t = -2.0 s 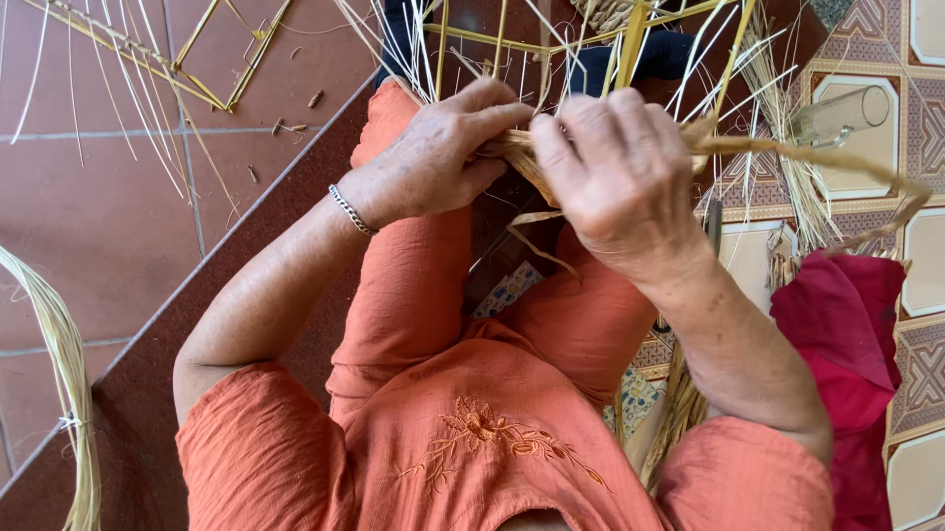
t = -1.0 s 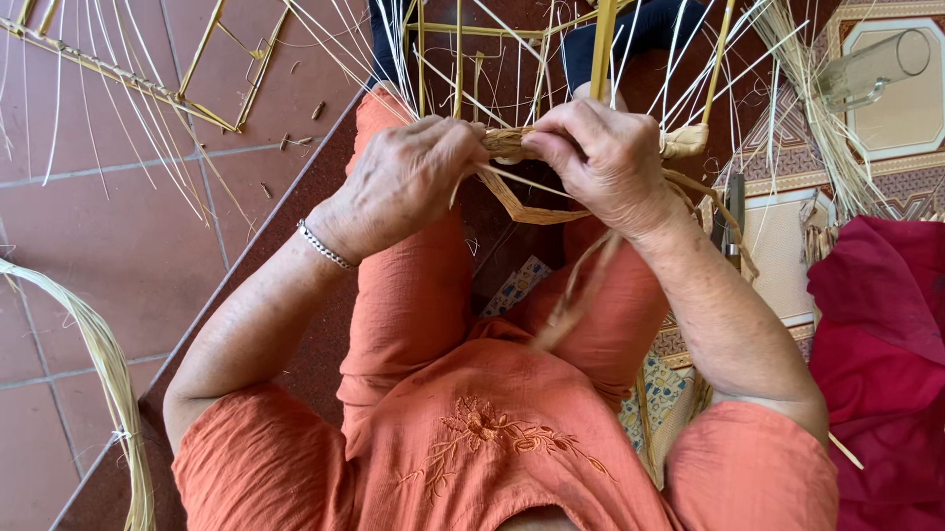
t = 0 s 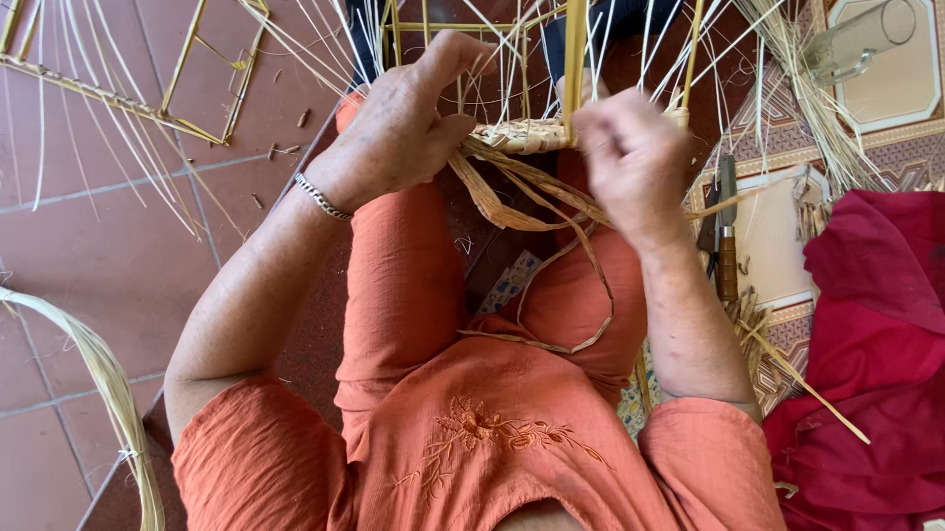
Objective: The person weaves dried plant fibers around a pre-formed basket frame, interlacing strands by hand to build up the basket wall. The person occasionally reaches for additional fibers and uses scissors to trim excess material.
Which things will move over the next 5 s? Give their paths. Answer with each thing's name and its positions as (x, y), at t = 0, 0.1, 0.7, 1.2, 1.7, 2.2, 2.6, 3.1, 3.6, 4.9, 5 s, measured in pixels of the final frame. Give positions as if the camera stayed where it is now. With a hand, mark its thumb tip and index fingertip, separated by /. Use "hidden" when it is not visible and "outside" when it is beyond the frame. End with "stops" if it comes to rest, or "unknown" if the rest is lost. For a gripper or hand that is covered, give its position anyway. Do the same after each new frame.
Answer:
bunch of flat tan fiber strands: (554, 214) (550, 207) (558, 205) (549, 206) (547, 210) (548, 208) (541, 209) (537, 205) (533, 191) (536, 150) (536, 149)
left hand: (464, 123)/(477, 51) (461, 124)/(462, 41) (460, 119)/(469, 118) (495, 127)/(452, 135) (505, 93)/(479, 88) (505, 114)/(495, 96) (500, 138)/(465, 114) (478, 145)/(458, 133) (499, 130)/(479, 112) (494, 178)/(478, 141) (496, 166)/(485, 134)
right hand: (590, 102)/(591, 113) (652, 71)/(647, 85) (601, 86)/(599, 94) (619, 51)/(633, 63) (505, 135)/(513, 125) (544, 105)/(546, 107) (535, 115)/(550, 95) (517, 83)/(535, 74) (477, 224)/(491, 202) (546, 119)/(536, 117) (554, 127)/(544, 124)

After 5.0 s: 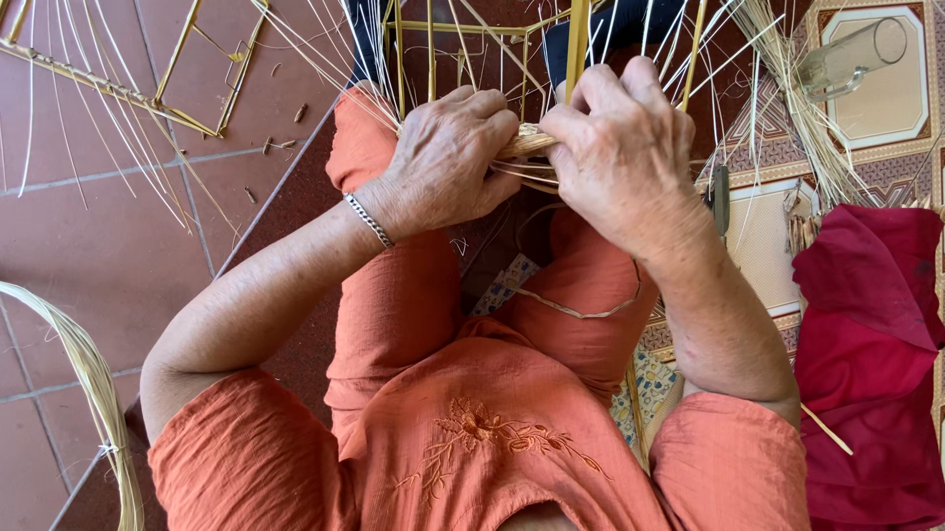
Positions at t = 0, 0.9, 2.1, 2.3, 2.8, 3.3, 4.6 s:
bunch of flat tan fiber strands: (551, 155) (531, 162) (591, 183) (595, 183) (584, 172) (594, 155) (605, 175)
left hand: (510, 171)/(500, 139) (500, 131)/(466, 125) (498, 116)/(476, 71) (505, 124)/(485, 29) (509, 138)/(535, 121) (546, 160)/(524, 136) (504, 103)/(527, 64)
right hand: (569, 134)/(559, 131) (502, 139)/(545, 152) (784, 214)/(816, 203) (604, 234)/(633, 214) (585, 188)/(590, 166) (617, 131)/(618, 117) (692, 183)/(711, 203)

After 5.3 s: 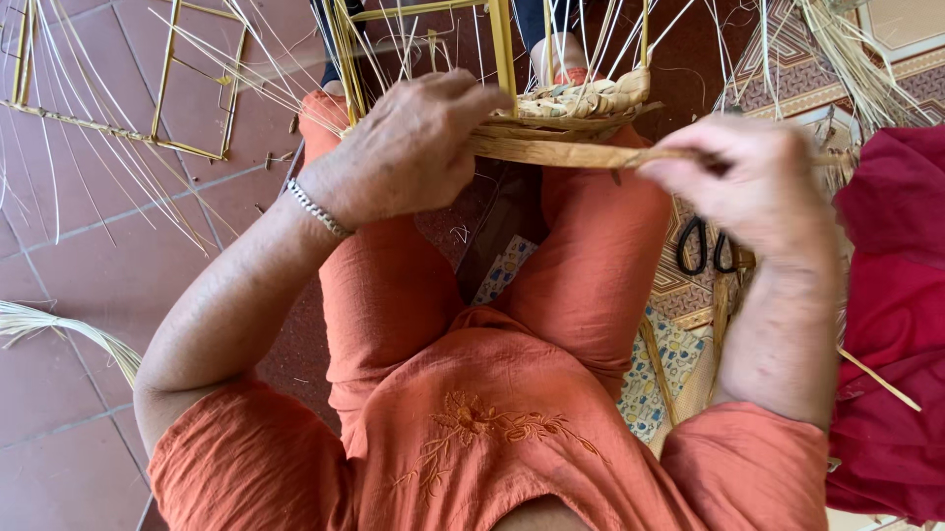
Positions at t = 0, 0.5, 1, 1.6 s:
yellow basket frame with woven rim: (490, 53) (472, 61) (462, 62) (476, 54)
bunch of flat tan fiber strands: (576, 153) (515, 143) (505, 141) (535, 124)
left hand: (454, 138)/(495, 111) (473, 99)/(453, 75) (499, 143)/(471, 132) (460, 136)/(482, 115)
right hand: (644, 165)/(655, 152) (535, 65)/(536, 63) (490, 76)/(479, 55) (563, 136)/(559, 129)

